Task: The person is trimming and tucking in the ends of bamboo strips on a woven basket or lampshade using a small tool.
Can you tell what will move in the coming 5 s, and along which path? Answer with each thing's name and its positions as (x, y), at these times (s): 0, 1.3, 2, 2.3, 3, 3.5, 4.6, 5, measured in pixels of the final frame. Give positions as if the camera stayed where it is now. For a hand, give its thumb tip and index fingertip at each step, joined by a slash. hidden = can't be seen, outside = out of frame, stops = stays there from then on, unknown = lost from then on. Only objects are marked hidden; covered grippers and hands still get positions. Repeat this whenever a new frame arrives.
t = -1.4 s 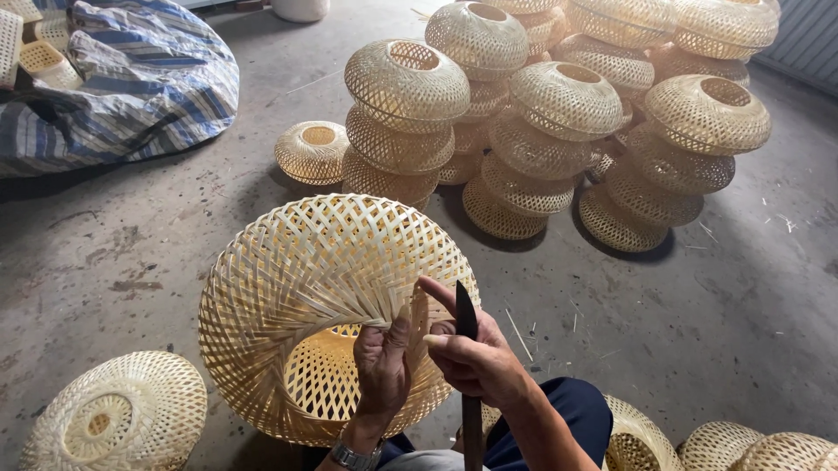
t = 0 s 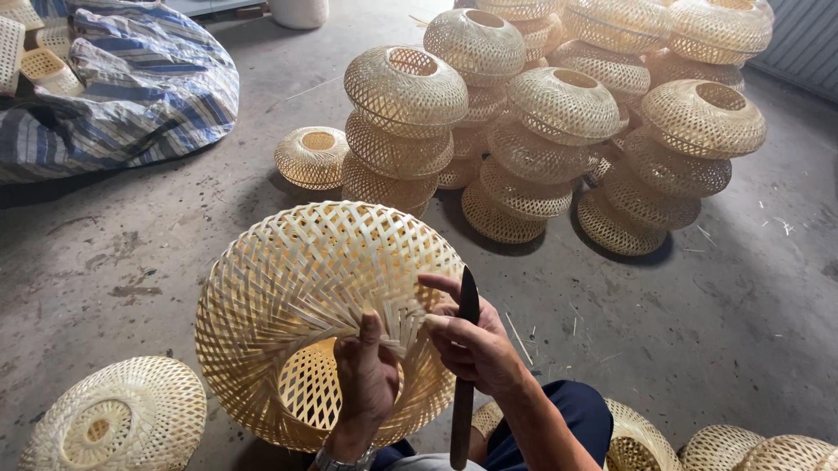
dark-bladed knife with wooden handle: (465, 369) (471, 386) (485, 371) (481, 372) (468, 394) (453, 401) (489, 351) (486, 343)
left hand: (372, 323)/(383, 349) (379, 316)/(397, 304) (387, 325)/(402, 339) (389, 323)/(403, 322) (357, 287)/(375, 271) (357, 286)/(378, 278) (393, 300)/(393, 284) (394, 300)/(398, 287)
right hand: (438, 318)/(421, 280) (451, 344)/(431, 284) (463, 310)/(444, 261) (467, 317)/(441, 263) (435, 342)/(416, 307) (419, 358)/(411, 298) (434, 331)/(428, 292) (430, 336)/(415, 294)

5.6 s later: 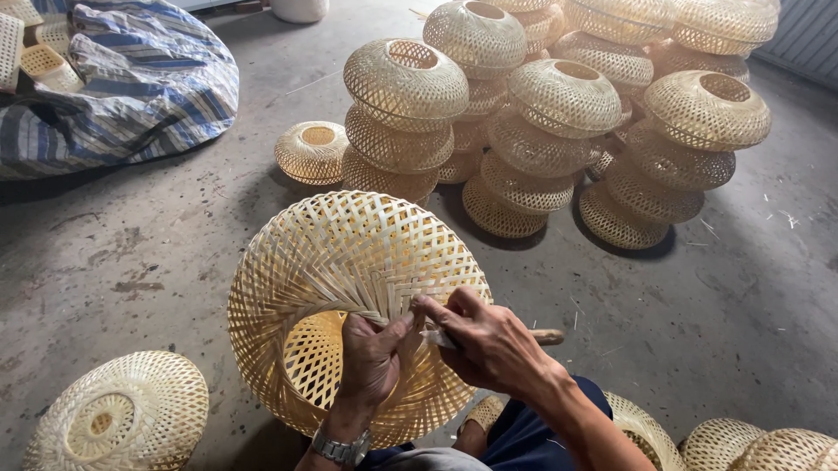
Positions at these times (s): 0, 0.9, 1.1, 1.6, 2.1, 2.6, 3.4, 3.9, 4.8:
round woven bamboo lampshade: (360, 317) (393, 336) (395, 337) (396, 339) (399, 339) (387, 331) (383, 331) (369, 326) (361, 325)
dark-bladed knife with wooden handle: (492, 338) (514, 265) (516, 269) (519, 277) (518, 264) (522, 319) (521, 343) (507, 346) (508, 337)
left hand: (405, 320)/(410, 326) (423, 351)/(420, 321) (428, 352)/(426, 316) (427, 349)/(416, 331) (429, 356)/(429, 322) (426, 340)/(414, 324) (433, 337)/(423, 315) (439, 329)/(431, 309) (436, 329)/(426, 308)
right hand: (440, 346)/(417, 297) (466, 304)/(439, 286) (466, 306)/(439, 287) (471, 306)/(442, 282) (470, 311)/(448, 289) (475, 324)/(454, 302) (469, 350)/(441, 323) (458, 343)/(444, 307) (457, 319)/(454, 309)

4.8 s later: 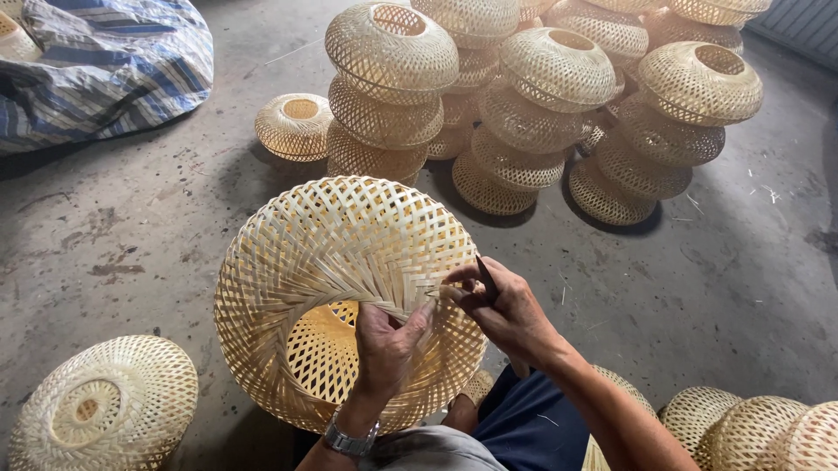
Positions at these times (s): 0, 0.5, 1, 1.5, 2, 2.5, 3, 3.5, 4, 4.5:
round woven bamboo lampshade: (350, 305) (333, 302) (317, 304) (311, 309) stops
dark-bladed knife with wooden handle: (501, 315) (508, 365) (492, 388) (427, 373) stops
left hand: (428, 307)/(416, 287) (410, 300)/(390, 278) (359, 290)/(362, 291) (359, 292)/(389, 325) (359, 292)/(387, 320) (358, 289)/(394, 320) (359, 286)/(389, 301) (357, 285)/(395, 309) (362, 284)/(392, 321) (367, 282)/(396, 315)
right hand: (449, 297)/(446, 288) (476, 305)/(468, 320) (488, 331)/(463, 339) (414, 296)/(397, 316) (413, 298)/(396, 314) (409, 299)/(395, 315) (408, 297)/(395, 316) (410, 296)/(394, 315) stops

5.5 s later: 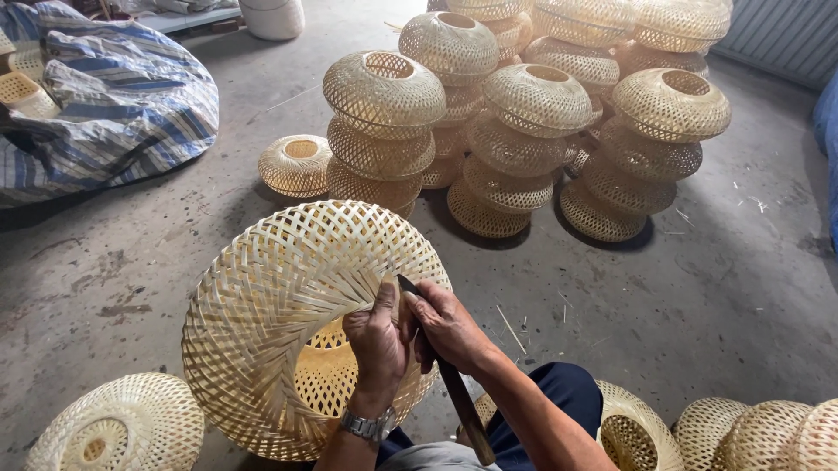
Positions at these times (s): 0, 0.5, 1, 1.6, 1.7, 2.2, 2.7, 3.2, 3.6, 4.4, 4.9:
round woven bamboo lampshade: (317, 330) (312, 332) (309, 333) (318, 325) (316, 320) (341, 306) (351, 324) (364, 319) (362, 311) (346, 302) (348, 296)
dark-bladed knife with wooden handle: (446, 370) (444, 368) (457, 361) (486, 332) (480, 345) (503, 322) (499, 326) (493, 291) (494, 292) (500, 357) (473, 371)
left hand: (384, 285)/(396, 304) (385, 285)/(383, 270) (390, 285)/(389, 274) (394, 282)/(388, 265) (389, 284)/(386, 268) (368, 282)/(371, 267) (376, 285)/(384, 285) (390, 294)/(399, 305) (391, 291)/(407, 298) (370, 271)/(384, 270) (373, 265)/(372, 268)
right hand: (411, 291)/(406, 310) (408, 291)/(404, 304) (412, 285)/(412, 299) (419, 278)/(427, 296) (420, 282)/(425, 301) (462, 310)/(456, 282) (426, 335)/(423, 287) (440, 340)/(425, 292) (437, 344)/(424, 296) (445, 326)/(467, 275) (438, 341)/(456, 294)

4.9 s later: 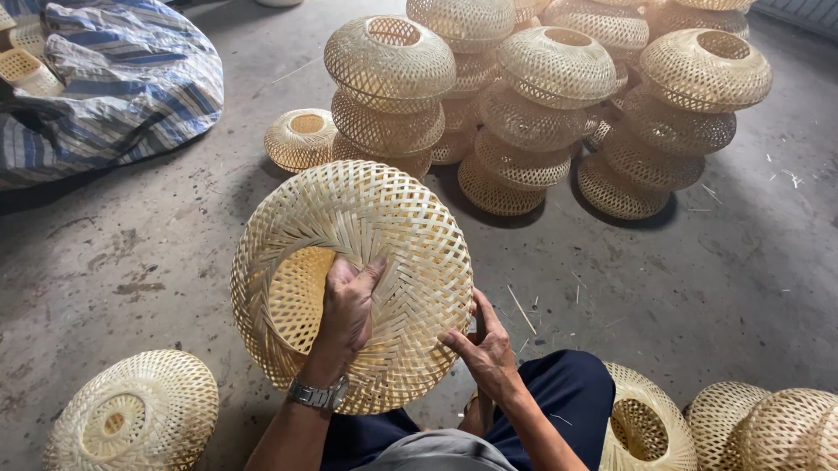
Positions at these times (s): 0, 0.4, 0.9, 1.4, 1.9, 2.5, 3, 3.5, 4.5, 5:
round woven bamboo lampshade: (352, 288) (348, 289) (355, 289) (359, 290) (361, 290) (345, 295) (342, 295) (344, 297) (348, 268) (356, 279)
dark-bladed knife with wooden handle: (482, 366) (503, 345) (496, 344) (496, 340) (495, 340) (482, 340) (479, 343) (479, 335) (496, 347) (492, 350)
left hand: (377, 257)/(376, 260) (387, 273)/(378, 278) (402, 298)/(408, 282) (369, 268)/(380, 264) (382, 270)/(390, 256) (405, 299)/(371, 253) (407, 303)/(381, 251) (412, 307)/(377, 258) (373, 306)/(362, 245) (383, 274)/(386, 252)
right hand: (445, 335)/(465, 285) (466, 304)/(481, 273) (458, 302)/(460, 273) (458, 293)/(457, 272) (460, 291)/(457, 275) (453, 305)/(451, 279) (412, 310)/(420, 268) (442, 295)/(437, 268) (473, 295)/(477, 277) (456, 305)/(458, 270)

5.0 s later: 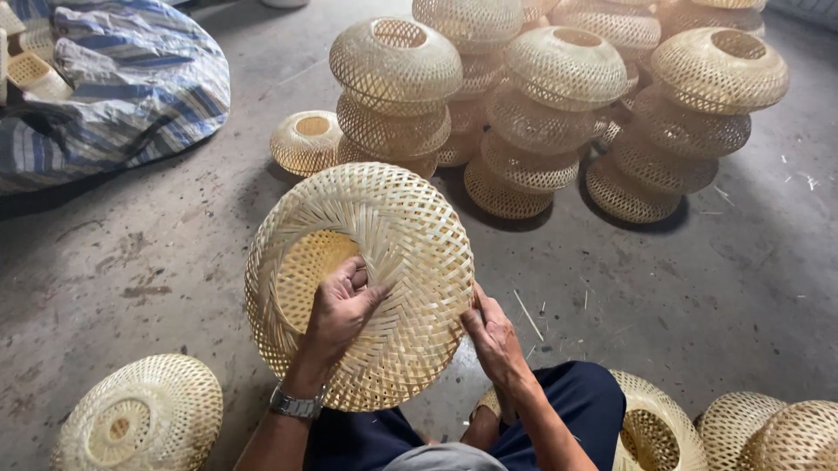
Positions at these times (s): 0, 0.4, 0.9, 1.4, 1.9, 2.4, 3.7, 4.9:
round woven bamboo lampshade: (360, 287) (358, 293) (365, 289) (364, 289) (346, 267) (322, 271) (305, 289) (310, 283)
dark-bladed knife with wooden handle: (498, 358) (522, 346) (515, 302) (507, 296) (495, 314) (453, 322) (441, 322) (460, 325)
left hand: (387, 282)/(390, 259) (387, 280)/(390, 258) (390, 272)/(397, 258) (391, 271)/(397, 257) (380, 262)/(370, 231) (371, 252)/(339, 226) (360, 268)/(342, 244) (349, 264)/(324, 236)
right hand: (461, 312)/(463, 277) (467, 307)/(468, 278) (434, 313)/(421, 266) (428, 308)/(402, 289) (459, 287)/(457, 259) (413, 303)/(427, 255) (399, 303)/(409, 253) (423, 298)/(432, 250)

